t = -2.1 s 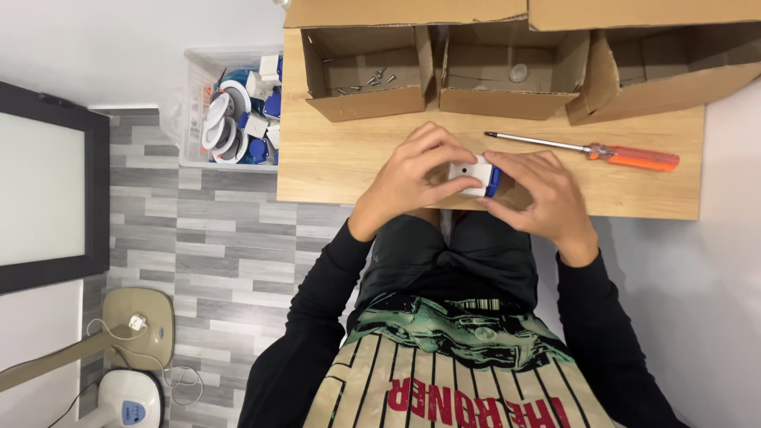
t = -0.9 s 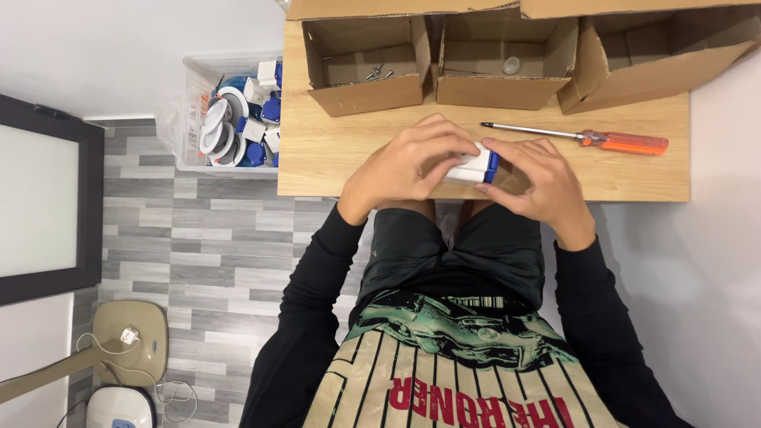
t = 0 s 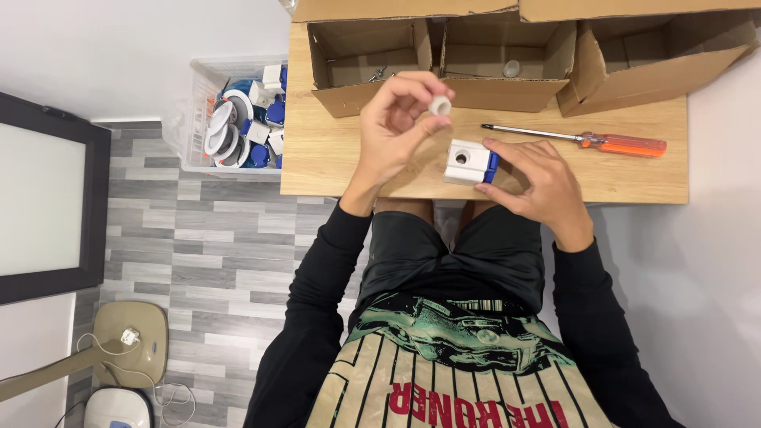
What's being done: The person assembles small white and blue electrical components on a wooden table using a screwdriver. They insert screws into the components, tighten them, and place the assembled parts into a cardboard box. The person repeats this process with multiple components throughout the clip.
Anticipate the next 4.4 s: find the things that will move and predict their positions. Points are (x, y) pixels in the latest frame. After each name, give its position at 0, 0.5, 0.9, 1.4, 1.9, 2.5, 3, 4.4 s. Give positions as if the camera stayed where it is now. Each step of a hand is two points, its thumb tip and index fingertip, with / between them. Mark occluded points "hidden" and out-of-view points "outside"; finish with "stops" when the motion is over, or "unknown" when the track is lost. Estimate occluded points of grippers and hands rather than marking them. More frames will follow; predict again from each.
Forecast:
white and blue electrical socket: (471, 163) (470, 164) (470, 164) (471, 164) (473, 161) (464, 149) stops
small translucent white plastic cap: (440, 106) (435, 102) (463, 62) (461, 45) stops
orange-handled screwdriver: (585, 140) (585, 140) (585, 140) (585, 140) (585, 140) (615, 184) (591, 197) (581, 201)
left hand: (447, 121)/(433, 102) (423, 85)/(451, 98) (473, 71)/(470, 80) (493, 114)/(484, 105) (498, 195)/(491, 152) (481, 170)/(479, 131) stops
right hand: (479, 185)/(486, 143) (480, 186)/(486, 143) (480, 186)/(486, 144) (479, 187)/(487, 143) (596, 155)/(620, 125) (666, 197)/(672, 190) (644, 205)/(645, 200) (623, 202)/(616, 208)

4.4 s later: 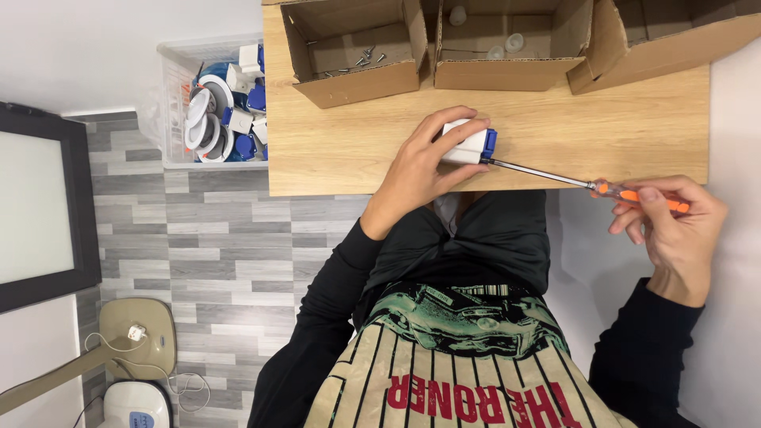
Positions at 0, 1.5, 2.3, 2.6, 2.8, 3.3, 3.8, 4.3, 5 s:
right hand: (641, 187)/(633, 193) (647, 180)/(624, 188) (645, 183)/(634, 186) (636, 202)/(649, 194) (648, 186)/(636, 175) (633, 206)/(653, 195) (634, 203)/(644, 194) (648, 191)/(645, 183) (645, 195)/(644, 189)

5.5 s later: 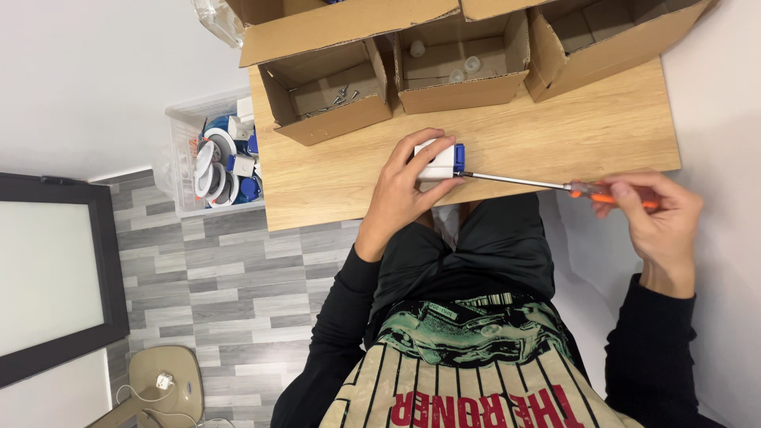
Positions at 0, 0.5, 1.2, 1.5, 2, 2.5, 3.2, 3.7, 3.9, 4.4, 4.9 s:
orange-handled screwdriver: (570, 188) (577, 185) (577, 182) (580, 181) (589, 178) (606, 163) (598, 174) (579, 174) (574, 170) (569, 179) (567, 182)
left hand: (462, 179)/(453, 139) (456, 176)/(453, 139) (456, 175)/(451, 141) (461, 171)/(451, 137) (462, 168)/(459, 161) (340, 80)/(328, 61) (464, 183)/(449, 144) (459, 183)/(451, 160) (461, 183)/(455, 155) (464, 188)/(459, 154) (464, 190)/(457, 156)
right hand: (615, 182)/(609, 184) (612, 204)/(629, 206) (611, 200)/(628, 203) (614, 198)/(632, 202) (625, 197)/(648, 199) (659, 176)/(664, 169) (668, 166)/(664, 168) (643, 167)/(640, 165) (637, 163)/(635, 163) (615, 167)/(604, 168) (602, 191)/(609, 174)

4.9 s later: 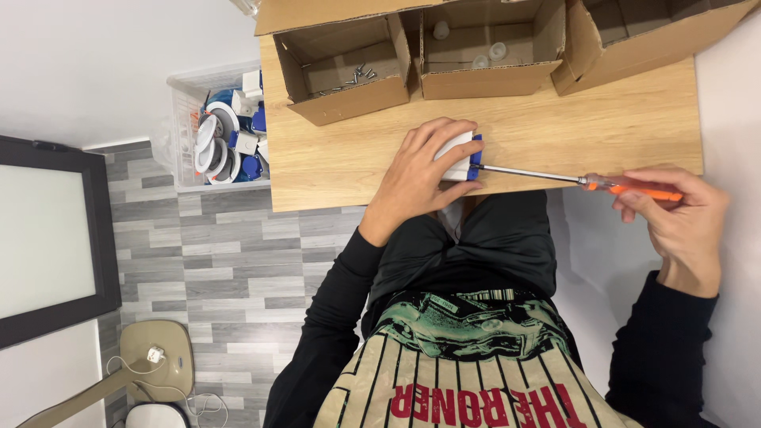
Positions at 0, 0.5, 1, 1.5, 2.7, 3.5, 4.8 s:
left hand: (483, 182)/(480, 146) (482, 181)/(480, 144) (482, 180)/(481, 144) (482, 180)/(480, 145) (481, 180)/(480, 145) (474, 175)/(481, 145) (468, 170)/(477, 148)
right hand: (623, 192)/(631, 175) (649, 163)/(621, 179) (623, 197)/(640, 180) (629, 189)/(643, 180) (636, 180)/(638, 178) (626, 191)/(644, 182) (635, 190)/(638, 185)

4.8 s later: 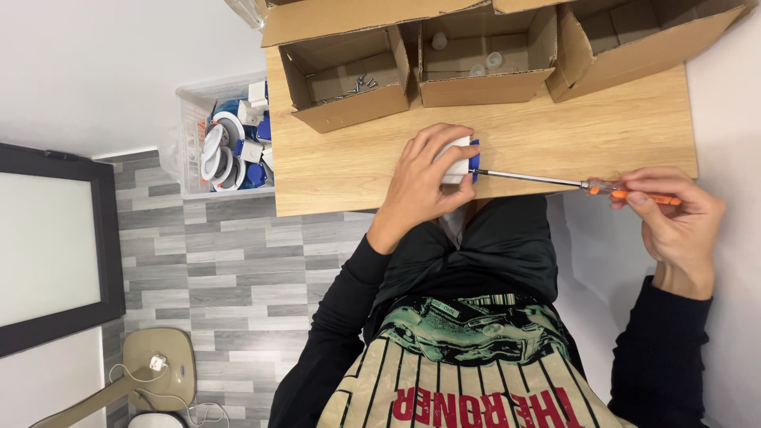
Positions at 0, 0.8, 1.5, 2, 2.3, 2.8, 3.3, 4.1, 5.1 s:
orange-handled screwdriver: (589, 185) (585, 186) (591, 184) (608, 178) (632, 163) (616, 163) (612, 179) (595, 175) (589, 182)
small metal screw: (473, 171) (473, 168) (475, 167) (411, 105) (358, 54) hidden hidden hidden hidden
left hand: (466, 174)/(475, 153) (469, 172)/(475, 152) (473, 171)/(476, 152) (462, 143)/(457, 138) (357, 58)/(348, 60) (468, 169)/(456, 119) (481, 178)/(467, 133) (480, 175)/(479, 153) (478, 173)/(486, 153)
right hand: (631, 193)/(634, 189) (625, 185)/(620, 183) (615, 203)/(631, 188) (643, 196)/(659, 194) (668, 185)/(677, 180) (660, 181)/(676, 180) (684, 178)/(690, 175) (667, 173)/(672, 171) (628, 199)/(650, 187)

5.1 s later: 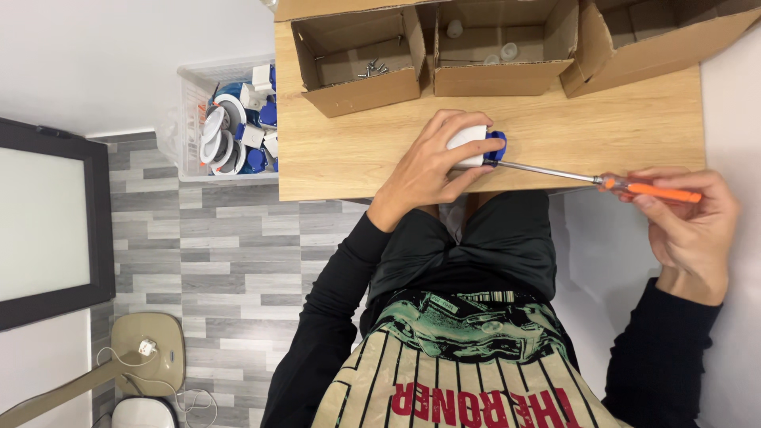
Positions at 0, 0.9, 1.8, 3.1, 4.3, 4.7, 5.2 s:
right hand: (639, 200)/(663, 189) (635, 205)/(654, 179) (680, 173)/(637, 182) (658, 166)/(636, 174) (652, 180)/(642, 169) (646, 185)/(655, 177) (648, 177)/(639, 180)

